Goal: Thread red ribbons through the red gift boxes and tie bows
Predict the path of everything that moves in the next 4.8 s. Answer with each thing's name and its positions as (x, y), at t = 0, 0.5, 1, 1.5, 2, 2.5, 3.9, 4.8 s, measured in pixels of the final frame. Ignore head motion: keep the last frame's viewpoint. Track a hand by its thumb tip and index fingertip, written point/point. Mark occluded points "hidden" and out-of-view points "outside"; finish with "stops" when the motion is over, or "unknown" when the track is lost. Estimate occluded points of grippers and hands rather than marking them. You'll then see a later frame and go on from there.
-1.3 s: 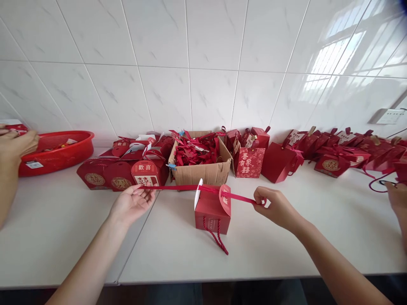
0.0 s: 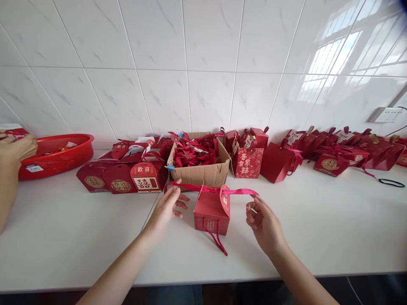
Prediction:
left hand: (181, 187)/(182, 180) (176, 187)/(174, 187) (171, 174)/(166, 180) (193, 149)/(193, 149) (209, 143)/(207, 143) (209, 134)/(206, 139) (205, 140)/(204, 129) (213, 139)/(213, 124)
right hand: (254, 199)/(253, 200) (262, 191)/(259, 193) (265, 180)/(266, 183) (249, 151)/(251, 158) (235, 138)/(230, 138) (236, 134)/(232, 135) (240, 131)/(236, 137) (239, 134)/(233, 136)

